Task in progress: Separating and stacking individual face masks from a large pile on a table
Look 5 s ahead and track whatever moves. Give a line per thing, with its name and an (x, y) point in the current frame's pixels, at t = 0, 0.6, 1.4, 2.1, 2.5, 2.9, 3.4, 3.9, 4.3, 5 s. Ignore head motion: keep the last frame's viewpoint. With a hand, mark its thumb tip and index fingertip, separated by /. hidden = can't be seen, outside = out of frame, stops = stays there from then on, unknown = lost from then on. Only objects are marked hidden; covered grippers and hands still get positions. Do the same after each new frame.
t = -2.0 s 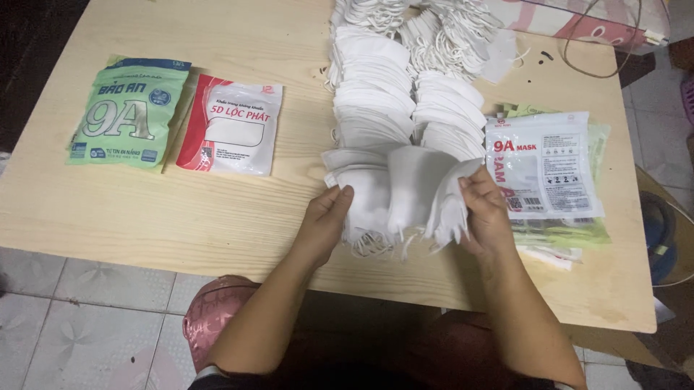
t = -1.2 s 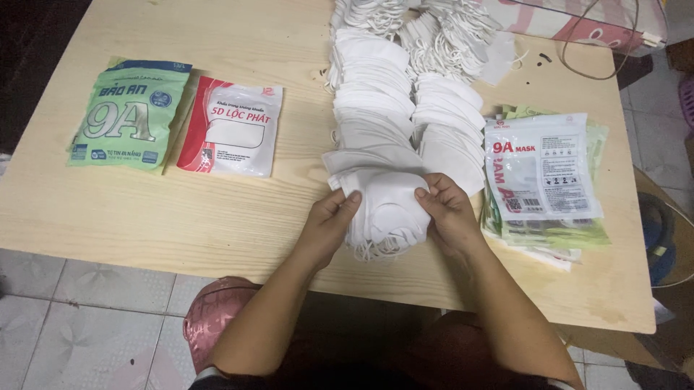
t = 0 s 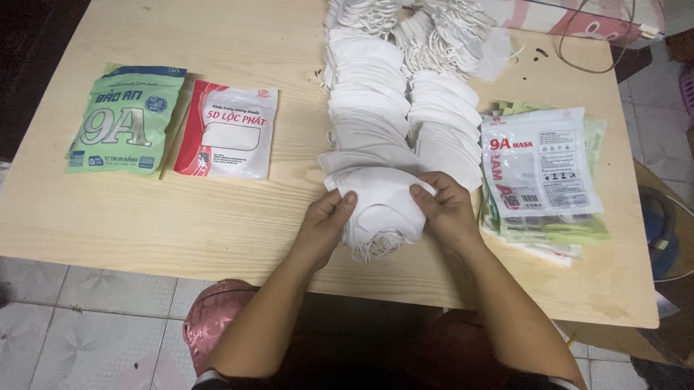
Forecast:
stack of white face masks: (382, 209) (306, 162) (356, 196) (360, 201) (364, 203) (374, 207) (300, 166) (302, 166) (345, 190) (375, 207)
white face mask: hidden (377, 197) (438, 177) (433, 188) (393, 196) (380, 202) hidden hidden hidden hidden
white face mask: hidden hidden hidden hidden hidden hidden (373, 184) (385, 176) (449, 157) (384, 201)
left hand: (350, 191)/(361, 183) (261, 159)/(273, 151) (331, 183)/(338, 176) (340, 187)/(346, 177) (343, 188)/(351, 178) (343, 188)/(354, 182) (263, 165)/(274, 176) (262, 162)/(270, 152) (316, 178)/(322, 172) (348, 190)/(353, 180)
right hand: (416, 186)/(415, 184) (383, 192)/(395, 168) (483, 159)/(487, 160) (471, 169)/(472, 169) (436, 174)/(440, 175) (418, 181)/(422, 183) (387, 188)/(404, 174) (414, 172)/(424, 170) (496, 154)/(501, 155) (421, 186)/(424, 185)

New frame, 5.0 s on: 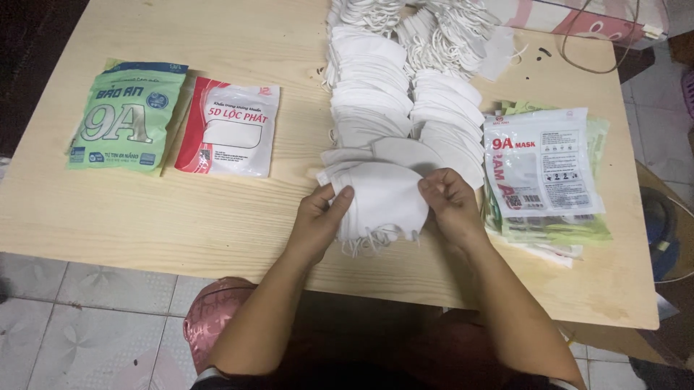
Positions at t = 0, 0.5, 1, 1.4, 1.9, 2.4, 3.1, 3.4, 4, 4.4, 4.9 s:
white face mask: (403, 153) (403, 153) (401, 157) (403, 159) (420, 158) (415, 187) (385, 201) hidden hidden hidden hidden
white face mask: hidden hidden hidden hidden hidden hidden (401, 155) (401, 159) (442, 158) (381, 201) (379, 200)
right hand: (424, 183)/(426, 182) (421, 182)/(422, 184) (419, 171)/(436, 150) (424, 171)/(433, 161) (448, 163)/(455, 159) (442, 174)/(444, 174) (417, 178)/(419, 180) (412, 173)/(431, 146) (480, 155)/(486, 155) (402, 187)/(405, 184) (399, 187)/(402, 185)

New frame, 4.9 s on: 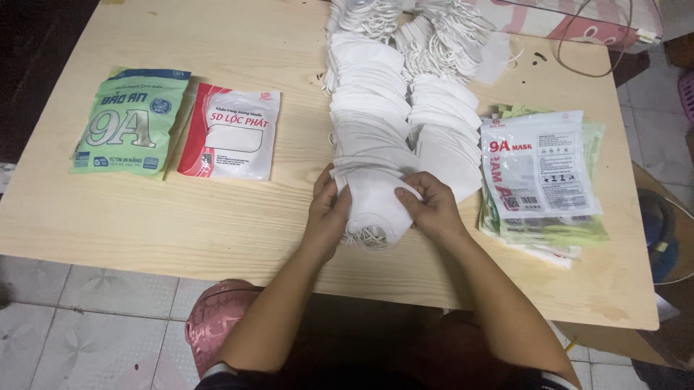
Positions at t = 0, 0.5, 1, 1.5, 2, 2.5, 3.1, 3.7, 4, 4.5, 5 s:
stack of white face masks: (374, 204) (375, 203) (311, 166) (312, 167) (335, 181) (364, 201) (374, 211) (379, 210) (373, 201) (327, 178) (333, 180)
white face mask: hidden hidden (376, 195) (387, 181) (422, 170) (398, 199) (380, 204) (387, 202) hidden hidden hidden
left hand: (349, 183)/(354, 169) (356, 188)/(356, 177) (270, 164)/(268, 146) (271, 162)/(269, 143) (299, 168)/(300, 154) (337, 181)/(342, 171) (351, 184)/(354, 171) (349, 185)/(354, 173) (342, 178)/(348, 167) (288, 162)/(296, 147) (298, 165)/(306, 149)
right hand: (398, 189)/(401, 187) (406, 182)/(405, 182) (381, 199)/(394, 173) (402, 182)/(415, 166) (451, 166)/(460, 160) (427, 181)/(424, 180) (416, 186)/(417, 185) (430, 184)/(430, 185) (435, 175)/(437, 175) (410, 187)/(424, 159) (417, 182)/(427, 164)

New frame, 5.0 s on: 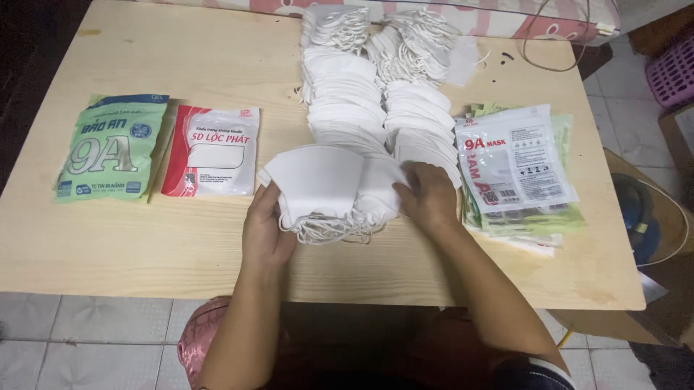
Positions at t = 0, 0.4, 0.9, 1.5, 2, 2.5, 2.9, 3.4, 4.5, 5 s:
stack of white face masks: (314, 190) (316, 190) (355, 216) (369, 234) (379, 248) (384, 237) (382, 241) (380, 248) (369, 251) (356, 238)
white face mask: (382, 184) (404, 174) (362, 206) hidden hidden hidden hidden hidden hidden hidden
left hand: (279, 177)/(286, 162) (282, 176)/(286, 160) (325, 188)/(330, 178) (350, 199)/(359, 193) (344, 206)/(325, 181) (346, 231)/(355, 205) (342, 231)/(348, 205) (339, 222)/(353, 208) (367, 243)/(369, 230) (327, 205)/(326, 189)
right hand: (398, 184)/(407, 167) (419, 170)/(425, 161) (377, 194)/(386, 178) (397, 240)/(381, 225) (400, 271)/(387, 223) (382, 249)/(377, 228) (384, 248)/(381, 226) (367, 250)/(365, 225) (378, 266)/(383, 208) (361, 246)/(371, 227)

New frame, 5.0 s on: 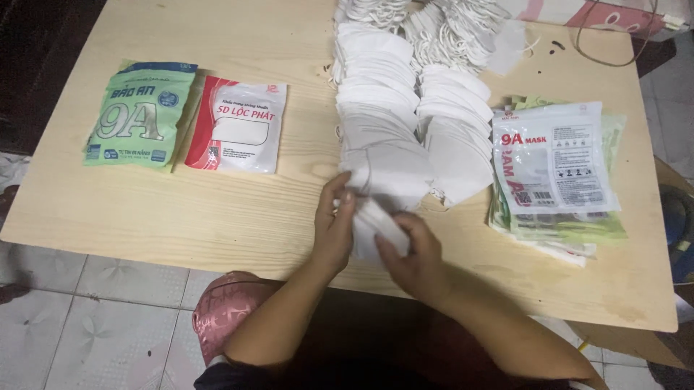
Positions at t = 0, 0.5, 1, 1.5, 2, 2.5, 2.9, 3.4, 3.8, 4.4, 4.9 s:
stack of white face masks: (375, 227) (366, 250) (368, 250) (371, 253) stops
left hand: (349, 191)/(348, 174) (341, 186)/(359, 206) (341, 186)/(360, 201) (342, 191)/(360, 204) (344, 190)/(360, 206) (345, 183)/(359, 204) (345, 184)/(359, 207) (344, 186)/(357, 209) stops
right hand: (379, 236)/(392, 218) (382, 259)/(381, 239) (395, 248)/(384, 227) (382, 262)/(382, 240) (387, 262)/(384, 236) (390, 259)/(383, 240) (394, 257)/(392, 226) (383, 265)/(382, 238) (393, 257)/(382, 237) (393, 258)/(381, 241) (393, 261)/(385, 233)

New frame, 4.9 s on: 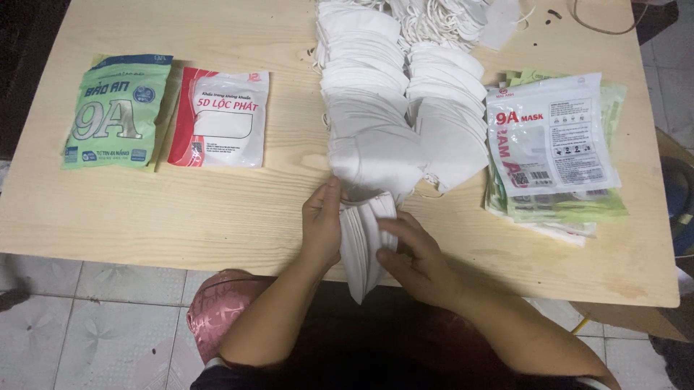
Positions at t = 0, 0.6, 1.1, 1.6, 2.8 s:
stack of white face masks: (365, 243) (367, 243) (367, 243) (367, 245) (495, 117)
left hand: (330, 176)/(344, 201) (332, 180)/(345, 202) (328, 179)/(343, 201) (330, 177)/(342, 200) (355, 188)/(350, 174)
right hand: (385, 252)/(376, 224) (382, 248)/(371, 227) (378, 255)/(374, 225) (389, 241)/(384, 211) (539, 154)/(569, 146)

